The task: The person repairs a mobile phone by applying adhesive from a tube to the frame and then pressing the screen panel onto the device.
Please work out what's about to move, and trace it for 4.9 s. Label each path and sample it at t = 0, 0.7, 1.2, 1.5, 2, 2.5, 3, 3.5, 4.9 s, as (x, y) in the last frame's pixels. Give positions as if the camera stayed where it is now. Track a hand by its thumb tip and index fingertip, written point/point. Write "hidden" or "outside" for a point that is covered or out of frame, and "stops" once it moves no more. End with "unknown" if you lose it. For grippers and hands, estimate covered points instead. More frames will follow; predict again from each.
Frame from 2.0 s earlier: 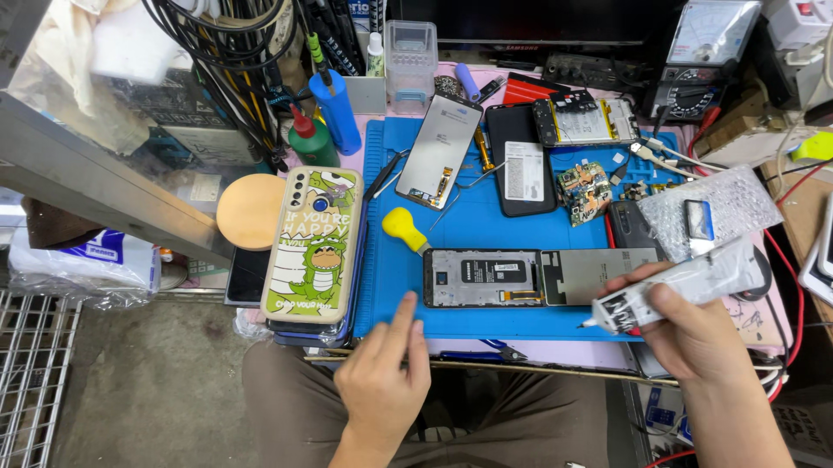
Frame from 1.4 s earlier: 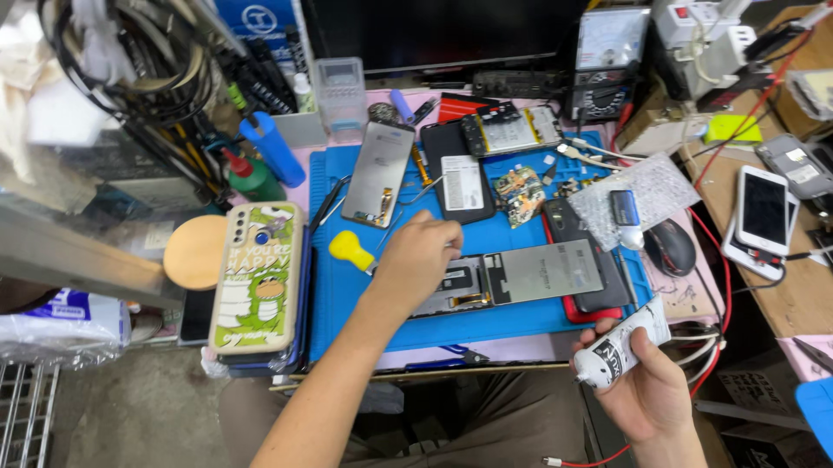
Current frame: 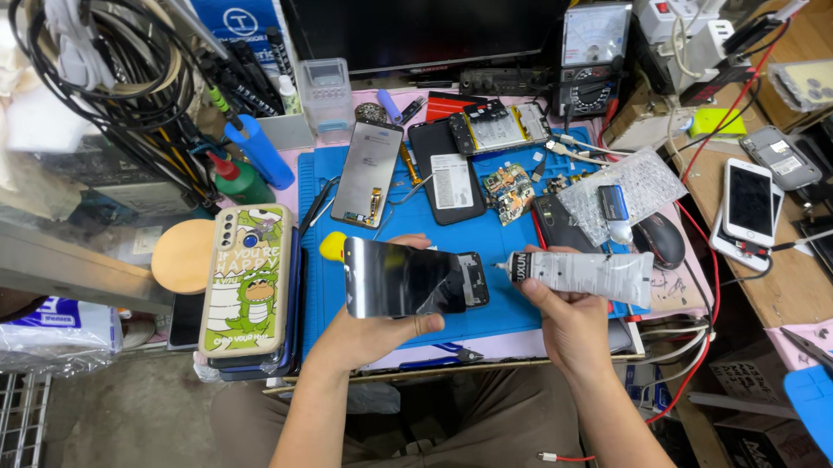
T-7000 adhesive tube: (579, 272) (556, 260) (556, 261) (552, 265) (550, 282) (560, 300) (583, 278) (517, 256) (499, 241)
left hand: (447, 325)/(425, 245) (432, 323)/(417, 252) (433, 322)/(414, 251) (435, 321)/(414, 247) (432, 313)/(411, 247) (430, 311)/(408, 244) (432, 312)/(410, 246) (433, 315)/(412, 247) (439, 330)/(419, 254)
right hand: (530, 283)/(550, 251) (512, 258)/(527, 238) (514, 258)/(528, 236) (508, 261)/(522, 239) (507, 278)/(515, 260) (514, 302)/(520, 284) (551, 285)/(546, 274) (508, 273)/(535, 238) (502, 273)/(482, 240)

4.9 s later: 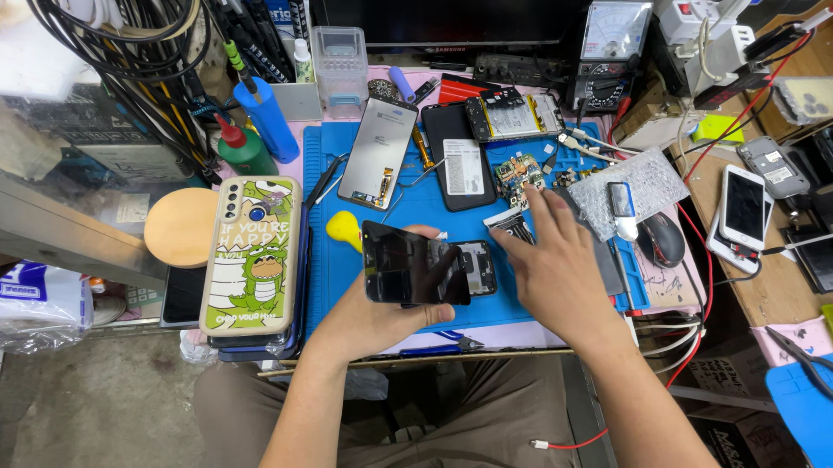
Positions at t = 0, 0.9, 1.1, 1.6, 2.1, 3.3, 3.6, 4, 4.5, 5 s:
T-7000 adhesive tube: (512, 230) hidden hidden (549, 269) stops
black phone screen panel: (414, 266) (400, 281) (402, 277) (410, 258) (438, 242) (525, 241) (532, 239) (544, 241) stops
small white tube cap: (442, 235) hidden hidden (568, 249) (578, 345) (567, 325) stops
left hand: (455, 317)/(436, 238) (445, 326)/(420, 245) (445, 324)/(420, 242) (454, 307)/(432, 231) (483, 294)/(464, 209) (525, 302)/(531, 226) (530, 299)/(536, 223) (536, 299)/(533, 228) stops
right hand: (515, 262)/(496, 228) (436, 245)/(428, 224) (437, 240)/(419, 228) (576, 262)/(575, 250) (575, 355)/(590, 328) (564, 336)/(567, 288) (557, 345)/(559, 311) (556, 342)/(555, 308) (555, 342)/(556, 308) (565, 336)/(576, 294)

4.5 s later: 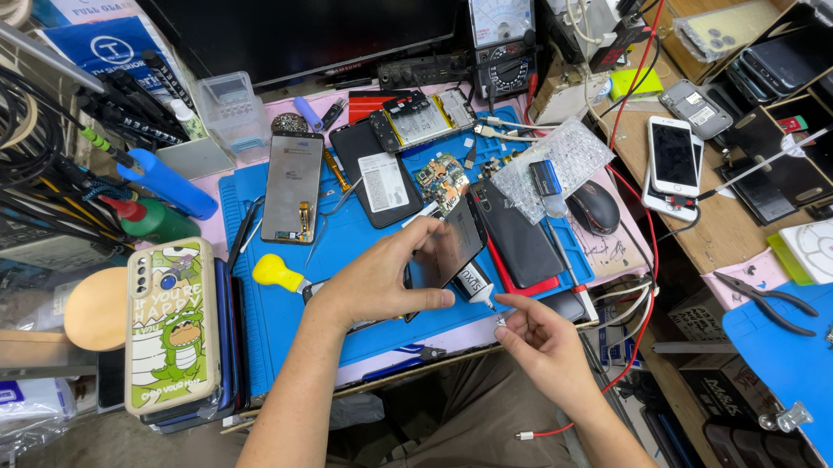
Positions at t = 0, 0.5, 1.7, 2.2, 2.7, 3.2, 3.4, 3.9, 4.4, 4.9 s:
T-7000 adhesive tube: (469, 276) (469, 276) (475, 279) (497, 256) (527, 355) (488, 325) (461, 336) stops
black phone screen panel: (453, 242) (454, 243) (457, 249) (401, 252) (373, 265) (379, 270) (379, 277) (416, 269) (423, 276) (397, 288)
phone body frame: (364, 304) (364, 304) (364, 304) (364, 304) (364, 304) (364, 304) (364, 304) (358, 303) (380, 326) (380, 326)
small white tube cap: (501, 321) (501, 318) (496, 303) (555, 297) (596, 342) (538, 322) hidden hidden hidden hidden
left hand: (449, 307)/(443, 231) (450, 308)/(444, 237) (452, 309)/(449, 242) (426, 302)/(427, 219) (404, 311)/(372, 220) (406, 310)/(376, 230) (410, 321)/(379, 236) (368, 344)/(356, 244) (351, 331)/(318, 225) (381, 330)/(376, 265)
right hand: (498, 333)/(496, 299) (504, 327)/(510, 282) (490, 305)/(503, 305) (560, 299)/(551, 304) (593, 339)/(584, 339) (526, 320)/(533, 303) (433, 345)/(419, 238) (416, 321)/(405, 205) (427, 328)/(419, 209) (427, 328)/(410, 213)

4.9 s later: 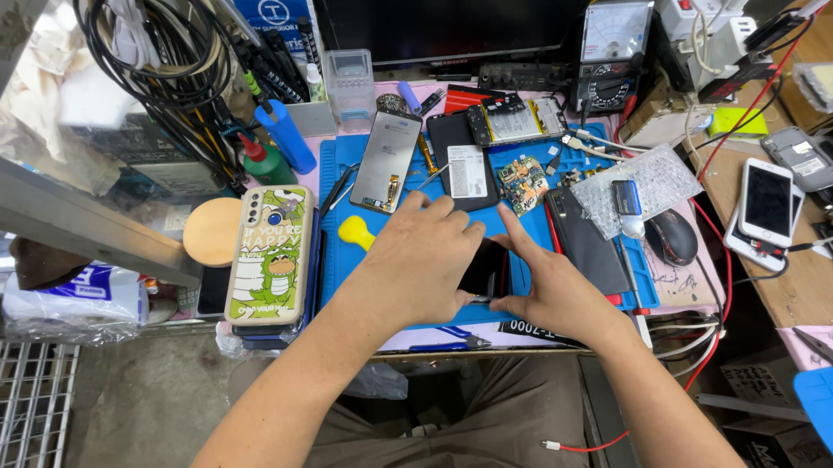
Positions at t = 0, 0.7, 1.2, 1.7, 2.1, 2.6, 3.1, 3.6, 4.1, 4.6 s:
black phone screen panel: (482, 268) (467, 268) (471, 266) (473, 268) (473, 268) (462, 276) (461, 276) (463, 277) (461, 284) (466, 299)
left hand: (463, 301)/(471, 240) (459, 305)/(477, 229) (461, 304)/(476, 225) (464, 305)/(478, 227) (463, 304)/(476, 230) (452, 309)/(462, 239) (450, 311)/(458, 245) (449, 313)/(457, 246) (446, 316)/(456, 252) (443, 336)/(459, 265)
right hand: (498, 313)/(506, 201) (542, 298)/(532, 285) (559, 309)/(541, 297) (553, 319)/(531, 303) (551, 321)/(531, 304) (542, 324)/(529, 311) (538, 324)/(529, 311) (518, 289)/(534, 258) (507, 280)/(506, 267) (511, 295)/(499, 284)

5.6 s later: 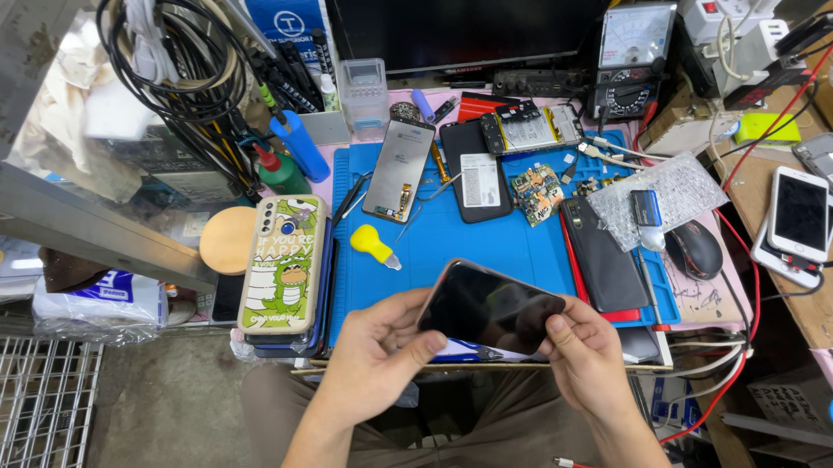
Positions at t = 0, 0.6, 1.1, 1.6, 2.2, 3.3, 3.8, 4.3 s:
black phone screen panel: (491, 308) (478, 314) (484, 330) (496, 318) (510, 296) (502, 275) (499, 278) (516, 264)
phone body frame: (491, 308) (478, 314) (482, 331) (494, 319) (510, 296) (502, 275) (499, 278) (516, 264)
left hand: (439, 337)/(444, 290) (427, 311)/(434, 281) (454, 276)/(460, 259) (484, 336)/(467, 336) (475, 338)/(469, 341) (450, 316)/(430, 308) (520, 391)/(514, 391) (486, 331)/(492, 386)
right hand: (554, 318)/(542, 303) (533, 342)/(518, 311) (513, 310)/(488, 318) (527, 311)/(495, 308) (523, 311)/(514, 298) (524, 291)/(513, 288) (517, 286)/(522, 296) (522, 287)/(520, 289)

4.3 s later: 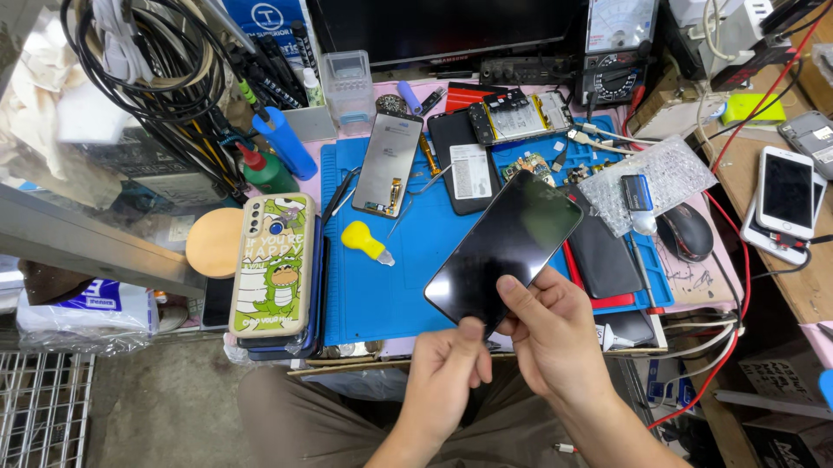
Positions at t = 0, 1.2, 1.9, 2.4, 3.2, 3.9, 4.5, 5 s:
black phone screen panel: (504, 254) (473, 285) (503, 286) (498, 309) (475, 366) (474, 366) (468, 335) (460, 350)
phone body frame: (504, 254) (473, 285) (496, 283) (492, 305) (475, 359) (474, 358) (474, 330) (463, 342)
left hand: (476, 322)/(484, 377) (495, 367)/(497, 343) (450, 340)/(446, 324) (457, 353)/(445, 358) (449, 343)/(452, 318) (459, 338)/(467, 313) (467, 334)/(468, 321) (434, 339)/(426, 324)
right hand: (510, 277)/(508, 279) (516, 289)/(509, 296) (495, 319)/(476, 299) (502, 317)/(484, 300) (494, 341)/(481, 324) (486, 371)/(471, 327) (496, 348)/(485, 320) (534, 370)/(512, 339)

